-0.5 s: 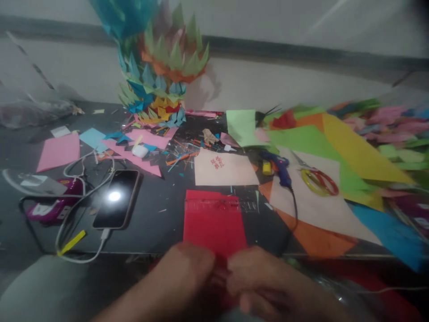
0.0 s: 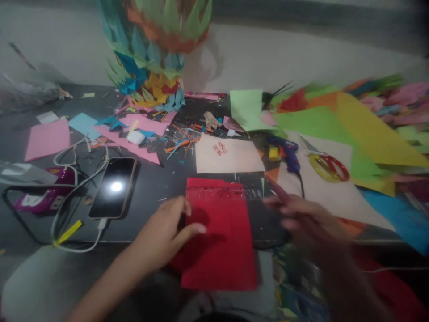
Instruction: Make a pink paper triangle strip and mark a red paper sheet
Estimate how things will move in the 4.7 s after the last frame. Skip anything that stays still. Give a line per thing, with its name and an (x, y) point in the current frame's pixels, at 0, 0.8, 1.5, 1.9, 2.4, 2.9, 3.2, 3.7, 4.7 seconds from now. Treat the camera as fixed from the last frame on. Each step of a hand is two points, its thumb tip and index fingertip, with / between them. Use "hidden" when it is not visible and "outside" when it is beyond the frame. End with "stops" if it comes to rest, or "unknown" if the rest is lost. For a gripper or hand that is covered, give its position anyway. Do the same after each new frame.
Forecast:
red paper sheet: (219, 233) (219, 234) (221, 233) (220, 235) (220, 235) (221, 237) (221, 238) (232, 242) (229, 235)
pink pen: (295, 208) (256, 231) (250, 227) (248, 227) (249, 230) (249, 229) (250, 227) (246, 200) (237, 191)
left hand: (198, 224)/(188, 222) (202, 225)/(193, 213) (209, 247)/(198, 228) (204, 241)/(201, 233) (200, 239)/(200, 234) (208, 244)/(203, 236) (200, 226)/(201, 224) (211, 229)/(212, 227) (220, 212)/(215, 210)
right hand: (272, 222)/(271, 217) (244, 229)/(243, 222) (244, 232)/(236, 222) (246, 230)/(237, 222) (248, 230)/(237, 222) (245, 230)/(235, 221) (243, 227)/(235, 219) (236, 200)/(231, 199) (231, 194)/(225, 195)

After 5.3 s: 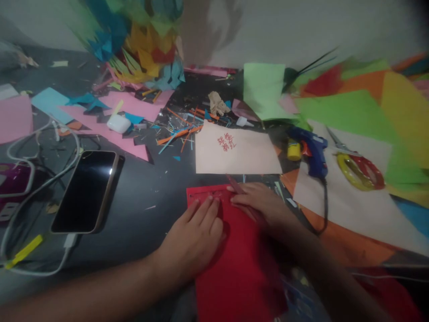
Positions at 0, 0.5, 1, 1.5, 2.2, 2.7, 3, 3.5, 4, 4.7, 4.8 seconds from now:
pink pen: (245, 199) (246, 199) (246, 200) (246, 200) (246, 200) (254, 186) (231, 177) (226, 171) (226, 170) (222, 177) (221, 178)
right hand: (238, 205)/(229, 202) (239, 203)/(229, 202) (238, 208)/(230, 205) (239, 207)/(231, 205) (239, 207)/(230, 205) (244, 199)/(236, 191) (213, 180)/(206, 183) (213, 171)/(208, 175) (212, 170)/(208, 174) (208, 178)/(204, 183) (207, 180)/(203, 185)

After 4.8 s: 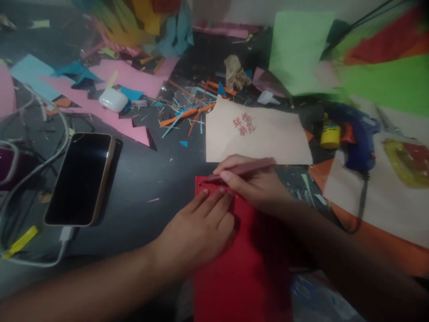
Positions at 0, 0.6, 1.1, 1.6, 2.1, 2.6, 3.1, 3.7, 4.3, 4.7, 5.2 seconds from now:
pink pen: (240, 170) (237, 173) (249, 168) (261, 165) (264, 162) (268, 160) (270, 158) (272, 158) (273, 158) (279, 159) (292, 202)
right hand: (221, 172)/(216, 178) (218, 175)/(212, 180) (227, 170)/(225, 179) (237, 168)/(237, 178) (242, 164)/(245, 176) (247, 162)/(253, 177) (250, 160)/(255, 175) (254, 158)/(257, 173) (255, 159)/(258, 174) (265, 152)/(267, 168) (271, 208)/(270, 198)

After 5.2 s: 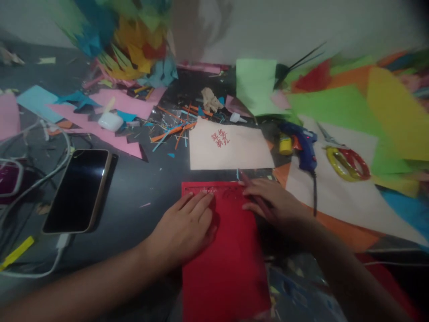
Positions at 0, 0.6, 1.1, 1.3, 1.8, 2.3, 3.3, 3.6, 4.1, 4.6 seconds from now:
red paper sheet: (222, 249) (229, 238) (227, 215) (223, 212) (227, 210) stops
clear plastic ruler: (227, 191) (247, 159) (227, 202) (225, 204) (222, 205) (221, 207) stops
pink pen: (257, 197) (299, 187) (273, 222) (267, 219) (260, 217) (258, 213) (258, 214) (259, 215) (258, 215) (273, 209)
left hand: (213, 220)/(212, 211) (217, 249)/(204, 228) (226, 242)/(215, 231) (210, 244)/(214, 243) (215, 243)/(219, 248) (212, 225)/(211, 231) (212, 226)/(210, 231) (212, 225)/(211, 231) (212, 225)/(211, 231) (212, 225)/(212, 224)
right hand: (242, 204)/(242, 196) (273, 192)/(282, 181) (255, 218)/(257, 214) (251, 217)/(251, 218) (247, 217)/(245, 222) (254, 219)/(242, 217) (254, 220)/(244, 216) (254, 219)/(243, 217) (253, 217)/(245, 216) (254, 204)/(245, 194)

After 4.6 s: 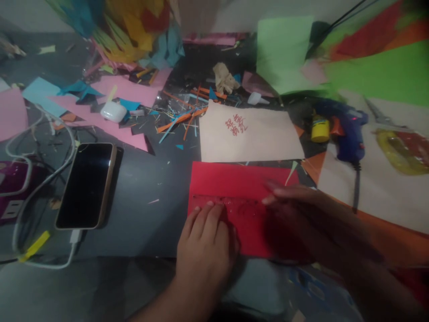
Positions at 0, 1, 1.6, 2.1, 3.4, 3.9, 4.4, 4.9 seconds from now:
red paper sheet: (244, 209) (244, 209) (244, 209) (244, 209) (240, 211) (230, 242) (164, 179) (200, 190)
clear plastic ruler: (237, 207) (238, 207) (238, 207) (238, 207) (265, 182) (299, 170) (367, 148) (241, 191)
pink pen: (312, 215) (234, 198) (272, 189) (278, 187) (343, 202) (403, 213) outside (306, 209)
left hand: (228, 227)/(228, 224) (228, 229)/(227, 217) (230, 231)/(230, 223) (229, 229)/(230, 227) (209, 260)/(205, 247) (190, 311)/(191, 320) (170, 265)/(188, 245) (252, 239)/(240, 229)
right hand: (283, 206)/(270, 194) (215, 199)/(207, 201) (248, 190)/(246, 198) (251, 189)/(252, 198) (300, 209)/(317, 189) unknown

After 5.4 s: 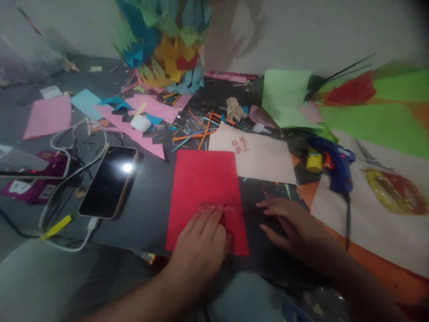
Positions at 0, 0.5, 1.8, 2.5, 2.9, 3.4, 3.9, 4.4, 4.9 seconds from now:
red paper sheet: (206, 199) (206, 198) (206, 198) (206, 198) (206, 198) (206, 198) (206, 198) (205, 212) (201, 239)
clear plastic ruler: (238, 213) (237, 211) (240, 215) (240, 215) (240, 215) (240, 215) (245, 210) (284, 197) (247, 212)
pink pen: (283, 222) (287, 222) (233, 201) (264, 193) (267, 191) (268, 190) (279, 220) (358, 227) (296, 228)
left hand: (224, 230)/(223, 229) (224, 230)/(222, 230) (222, 231)/(222, 223) (226, 230)/(222, 229) (226, 231)/(223, 230) (226, 231)/(222, 230) (225, 224)/(221, 226) (197, 214)/(202, 204) (222, 239)/(218, 243)
right hand: (266, 225)/(262, 213) (265, 224)/(262, 214) (217, 203)/(208, 202) (246, 196)/(240, 199) (249, 194)/(247, 199) (248, 193)/(249, 199) (260, 228)/(256, 212) (320, 224)/(328, 207) (273, 231)/(275, 223)

